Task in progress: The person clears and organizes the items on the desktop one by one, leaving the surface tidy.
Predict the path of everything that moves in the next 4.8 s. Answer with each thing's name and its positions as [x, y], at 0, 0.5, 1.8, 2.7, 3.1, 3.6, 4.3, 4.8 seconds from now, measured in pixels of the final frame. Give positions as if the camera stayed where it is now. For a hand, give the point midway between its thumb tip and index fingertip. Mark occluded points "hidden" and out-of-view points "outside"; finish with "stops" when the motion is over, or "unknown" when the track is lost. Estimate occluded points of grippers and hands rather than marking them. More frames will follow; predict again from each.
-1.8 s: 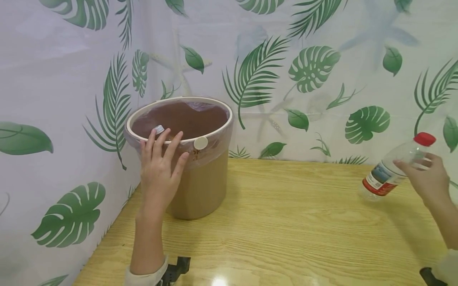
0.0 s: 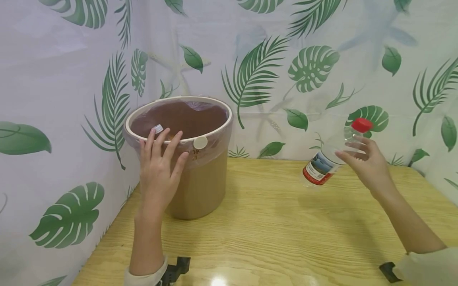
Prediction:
clear plastic water bottle with red cap: [333, 155] [323, 150] [302, 127] [294, 102] [292, 90] [281, 83] [266, 84] [247, 91]
right hand: [343, 144] [331, 141] [314, 120] [312, 97] [310, 87] [302, 82] [285, 83] [267, 89]

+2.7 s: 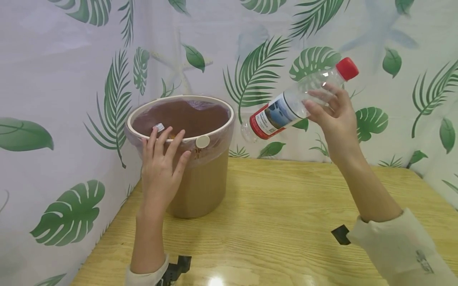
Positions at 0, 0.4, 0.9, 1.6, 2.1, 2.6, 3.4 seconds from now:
clear plastic water bottle with red cap: [296, 102] [294, 91] [284, 83] [268, 84] [249, 91] [230, 99] hidden
right hand: [314, 97] [312, 88] [304, 82] [288, 83] [270, 88] [250, 95] unknown

